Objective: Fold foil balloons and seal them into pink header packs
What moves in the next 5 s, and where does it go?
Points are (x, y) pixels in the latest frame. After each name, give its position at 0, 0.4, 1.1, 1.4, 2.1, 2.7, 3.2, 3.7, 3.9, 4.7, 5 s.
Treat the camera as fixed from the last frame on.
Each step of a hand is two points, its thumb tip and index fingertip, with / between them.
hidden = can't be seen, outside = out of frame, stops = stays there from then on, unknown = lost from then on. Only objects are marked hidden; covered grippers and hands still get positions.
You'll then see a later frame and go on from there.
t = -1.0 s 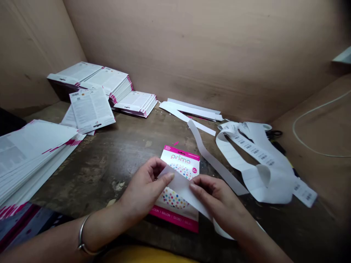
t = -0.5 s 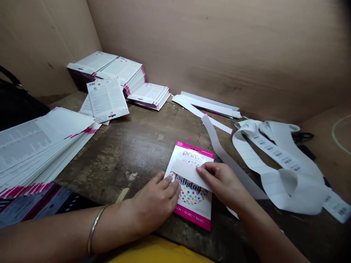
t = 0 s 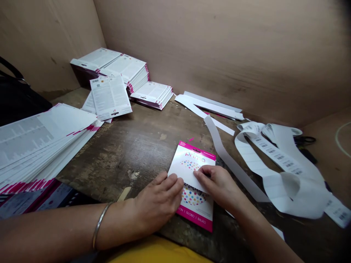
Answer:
bundle of pink Prima balloon packs: (192, 186) (192, 186) (192, 186) (192, 182) (204, 193) (197, 185) (192, 187) (202, 193) (205, 188) (193, 189) (191, 190)
white paper band strip: (188, 175) (188, 177) (232, 200) (239, 202) (207, 190) (218, 181) (199, 185) (201, 189) (205, 179) (194, 180) (191, 180)
left hand: (178, 198)/(183, 190) (178, 197)/(183, 189) (176, 172)/(179, 165) (190, 165)/(183, 161) (198, 177)/(190, 162) (191, 173)/(179, 156) (186, 177)/(179, 157) (188, 174)/(185, 161) (170, 165)/(184, 180) (173, 166)/(172, 170) (169, 167)/(170, 166)
right hand: (194, 171)/(203, 183) (194, 171)/(201, 183) (194, 199)/(188, 182) (195, 198)/(189, 182) (225, 185)/(214, 180) (189, 206)/(188, 183) (213, 192)/(220, 172) (224, 191)/(215, 177) (226, 187)/(215, 173) (208, 184)/(199, 175) (207, 182)/(199, 176)

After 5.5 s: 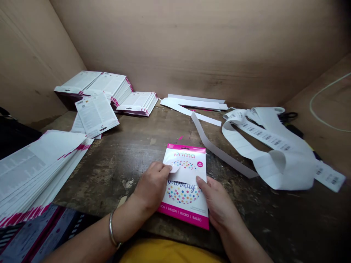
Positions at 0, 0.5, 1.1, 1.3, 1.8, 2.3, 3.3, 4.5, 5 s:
white paper band strip: (184, 176) (179, 175) (172, 171) (170, 170) (173, 169) (176, 170) (180, 172) (176, 172) (176, 173)
left hand: (167, 173)/(173, 171) (168, 169)/(172, 169) (163, 163)/(164, 165) (161, 162)/(161, 165) (170, 167)/(171, 166) (172, 174)/(176, 170) (177, 182)/(181, 176) (167, 168)/(171, 166) (171, 171)/(175, 171)
right hand: (193, 175)/(188, 172) (186, 198)/(179, 177) (175, 202)/(172, 176) unknown

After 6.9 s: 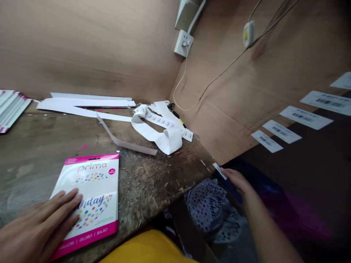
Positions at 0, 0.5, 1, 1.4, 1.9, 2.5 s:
barcode sticker: (220, 171) (218, 170) (120, 180) (86, 187) (91, 189) (84, 193)
right hand: (221, 166)/(222, 170) (219, 163)/(221, 167) (112, 176)/(116, 179) (80, 183)/(91, 184) (87, 185)/(92, 189) (88, 187)/(93, 188)

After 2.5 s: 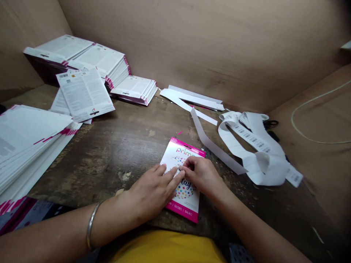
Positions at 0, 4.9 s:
white-backed balloon pack: (60, 104) (104, 103)
left hand: (175, 189)/(183, 173) (100, 88)/(98, 90)

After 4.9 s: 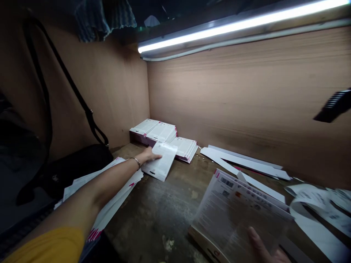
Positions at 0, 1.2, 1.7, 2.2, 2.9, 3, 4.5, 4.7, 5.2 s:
white paper band strip: (242, 178) (242, 178) (242, 178) (242, 178) (242, 178) (242, 178) (242, 178) (242, 178) (276, 233)
second bundle of pink Prima balloon packs: hidden hidden hidden (233, 234) (247, 253) (254, 243) outside outside outside
left hand: (160, 151)/(158, 151) (194, 175)/(196, 171) (184, 156)/(184, 152) (186, 149)/(187, 147) outside/(246, 244) (229, 254)/(211, 195) outside/(231, 244) outside/(228, 251) outside/(222, 257)

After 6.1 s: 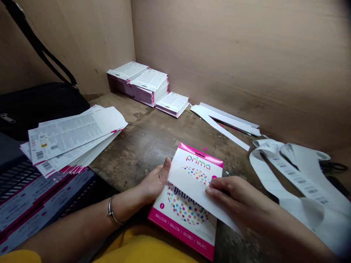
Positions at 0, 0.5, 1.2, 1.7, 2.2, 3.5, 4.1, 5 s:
white paper band strip: (203, 196) (200, 197) (205, 201) (224, 186) (203, 188) (200, 184) (191, 181) (191, 180)
second bundle of pink Prima balloon packs: (190, 199) (189, 202) (188, 193) (195, 186) (201, 189) (201, 193) (198, 188) (198, 188)
left hand: (172, 157)/(189, 174) (186, 179)/(182, 174) (185, 177)/(181, 170) (198, 174)/(191, 162) (193, 175)/(189, 163) (186, 177)/(186, 182) (187, 174)/(187, 176) (185, 178)/(184, 180)
right hand: (205, 192)/(218, 207) (200, 191)/(213, 206) (221, 189)/(218, 182) (194, 201)/(205, 181) (222, 193)/(209, 180) (212, 187)/(202, 181) (190, 207)/(191, 183) (190, 213)/(190, 184)

